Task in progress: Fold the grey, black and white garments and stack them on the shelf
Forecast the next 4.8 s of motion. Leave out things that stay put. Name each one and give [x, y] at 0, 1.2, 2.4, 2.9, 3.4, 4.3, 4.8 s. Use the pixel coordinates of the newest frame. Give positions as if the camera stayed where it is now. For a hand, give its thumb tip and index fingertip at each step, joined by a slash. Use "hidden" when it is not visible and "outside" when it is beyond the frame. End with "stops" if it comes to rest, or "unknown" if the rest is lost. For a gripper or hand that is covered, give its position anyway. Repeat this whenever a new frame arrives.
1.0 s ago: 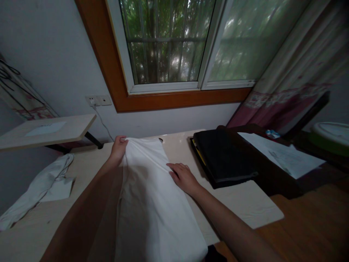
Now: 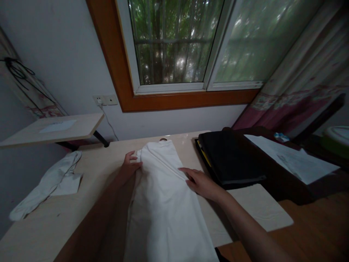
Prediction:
white garment: [165, 202] [171, 196] [167, 195] [167, 195] [168, 194] [167, 194] [165, 193]
left hand: [142, 162]/[134, 152] [148, 144]/[143, 135] [143, 149]/[139, 142] [142, 145]/[139, 140] [142, 144]/[137, 135] [154, 153]/[156, 148] [145, 150]/[145, 144]
right hand: [189, 181]/[180, 169] [149, 183]/[145, 182] [168, 163]/[162, 159] [178, 158]/[175, 154] [180, 157]/[178, 152] [168, 154]/[165, 146] [169, 150]/[170, 143]

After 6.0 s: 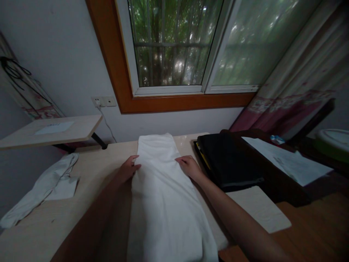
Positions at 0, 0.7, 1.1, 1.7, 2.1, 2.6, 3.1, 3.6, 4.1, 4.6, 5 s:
white garment: [165, 195] [159, 196] [159, 198] [159, 197] [160, 196] [159, 199] [155, 190] [154, 185] stops
left hand: [141, 165]/[139, 157] [134, 166]/[127, 156] [133, 171]/[130, 161] [136, 154]/[134, 149] [134, 171]/[130, 160] [133, 185]/[131, 170] [136, 166]/[137, 161] [129, 177]/[129, 165] [127, 208]/[133, 194] [120, 209]/[126, 196] [119, 208]/[125, 196]
right hand: [178, 159]/[175, 161] [172, 161]/[171, 154] [175, 167]/[171, 163] [171, 156]/[170, 151] [174, 165]/[171, 158] [174, 176]/[170, 168] [170, 166]/[167, 157] [170, 163]/[167, 156] [164, 204]/[158, 197] [167, 227]/[163, 213] [168, 217]/[165, 215]

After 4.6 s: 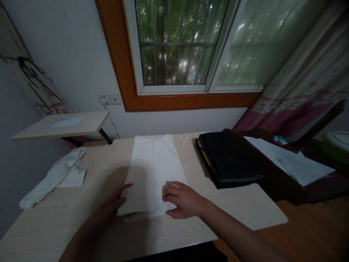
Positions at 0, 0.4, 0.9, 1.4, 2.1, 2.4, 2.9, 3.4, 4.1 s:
white garment: [155, 178] [155, 178] [155, 178] [156, 178] [158, 180] [160, 181] [159, 181] [159, 183] [160, 196]
left hand: [126, 196]/[131, 186] [125, 195]/[129, 186] [124, 195]/[129, 185] [127, 203]/[131, 200] [128, 210]/[129, 214] [126, 214]/[128, 219] [133, 183]/[132, 174] [138, 187]/[139, 171] [126, 233]/[140, 216]
right hand: [168, 215]/[165, 202] [169, 206]/[166, 204] [158, 213]/[158, 201] [183, 203]/[180, 199] [195, 206]/[193, 205] [195, 210]/[194, 212] [185, 174]/[184, 168] [183, 173]/[179, 170] [194, 209]/[193, 210]

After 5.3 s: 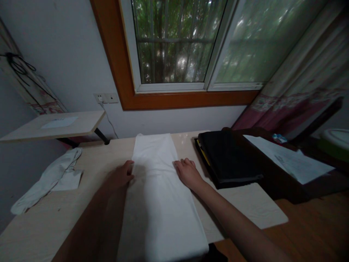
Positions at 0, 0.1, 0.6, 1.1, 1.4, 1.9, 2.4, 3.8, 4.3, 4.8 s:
left hand: [132, 177]/[133, 164] [131, 183]/[133, 169] [133, 182]/[136, 173] [147, 167]/[148, 157] [141, 164]/[140, 156] [158, 157]/[160, 148] [141, 146]/[139, 140] [130, 173]/[133, 162] [137, 178]/[141, 167] [136, 179]/[141, 167]
right hand: [178, 168]/[175, 165] [179, 172]/[175, 170] [177, 182]/[172, 182] [158, 173]/[158, 160] [169, 164]/[169, 154] [170, 164]/[169, 155] [171, 165]/[170, 155] [179, 159]/[177, 153] [152, 164]/[149, 155] [166, 144]/[167, 138]

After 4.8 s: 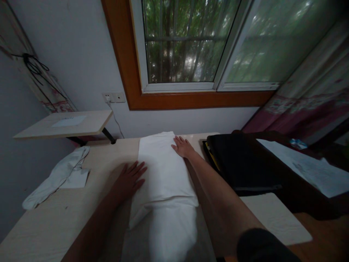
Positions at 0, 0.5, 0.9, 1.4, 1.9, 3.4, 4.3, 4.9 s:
left hand: [142, 180]/[147, 169] [141, 178]/[144, 168] [137, 173]/[138, 164] [139, 179]/[141, 168] [139, 171]/[140, 166] [139, 168]/[140, 159] [137, 175]/[140, 172] [136, 170]/[139, 167]
right hand: [173, 145]/[174, 140] [180, 153]/[178, 147] [183, 161]/[179, 155] [186, 171]/[182, 172] [186, 168]/[181, 165] [181, 166]/[179, 158] [183, 168]/[181, 169] [183, 166]/[179, 162]

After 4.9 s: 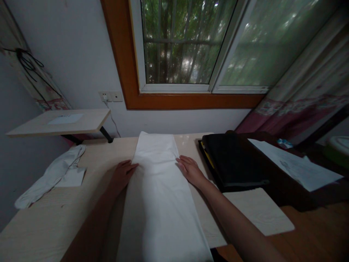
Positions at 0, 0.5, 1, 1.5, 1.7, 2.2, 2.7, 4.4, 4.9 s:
white garment: [160, 196] [160, 196] [160, 196] [159, 197] [160, 197] [160, 197] [164, 198] [157, 168] [157, 184]
left hand: [134, 168]/[137, 165] [134, 165]/[135, 157] [150, 164]/[151, 155] [133, 173]/[137, 166] [125, 181]/[135, 175] [128, 197]/[137, 190] [130, 203]/[139, 190] [133, 177]/[130, 165] [132, 200]/[133, 174]
right hand: [179, 164]/[176, 160] [181, 156]/[181, 149] [159, 166]/[159, 156] [183, 167]/[178, 159] [189, 173]/[181, 165] [188, 194]/[180, 185] [188, 192]/[181, 188] [183, 170]/[181, 160] [190, 196]/[180, 179]

